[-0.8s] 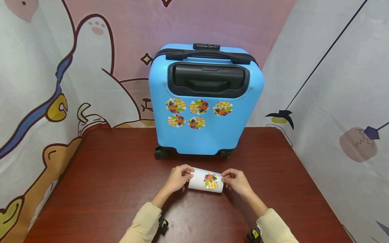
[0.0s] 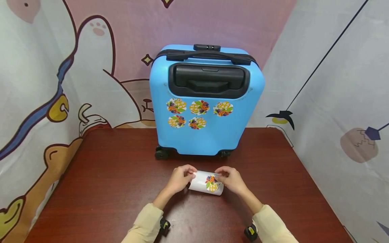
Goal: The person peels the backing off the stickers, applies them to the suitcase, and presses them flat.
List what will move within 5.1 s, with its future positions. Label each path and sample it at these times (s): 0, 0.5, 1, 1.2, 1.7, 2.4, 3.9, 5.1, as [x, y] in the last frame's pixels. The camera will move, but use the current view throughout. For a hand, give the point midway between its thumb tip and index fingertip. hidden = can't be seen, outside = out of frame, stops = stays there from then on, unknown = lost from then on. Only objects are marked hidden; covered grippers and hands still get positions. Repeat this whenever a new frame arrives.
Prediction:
round fruit-pattern sticker: [212, 183] [213, 186] [213, 187] [212, 188] [214, 189] [216, 184] [207, 166] [215, 134]
left hand: [200, 174] [201, 175] [201, 175] [201, 176] [200, 176] [199, 178] [205, 167] [213, 134]
right hand: [220, 176] [219, 180] [220, 182] [220, 183] [222, 184] [225, 180] [217, 165] [226, 133]

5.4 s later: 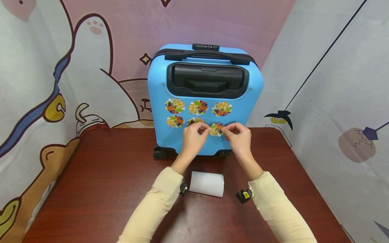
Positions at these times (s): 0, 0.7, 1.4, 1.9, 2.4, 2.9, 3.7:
right hand: [227, 128] [229, 125] [230, 124] [230, 128] [222, 128] [220, 124] [221, 130]

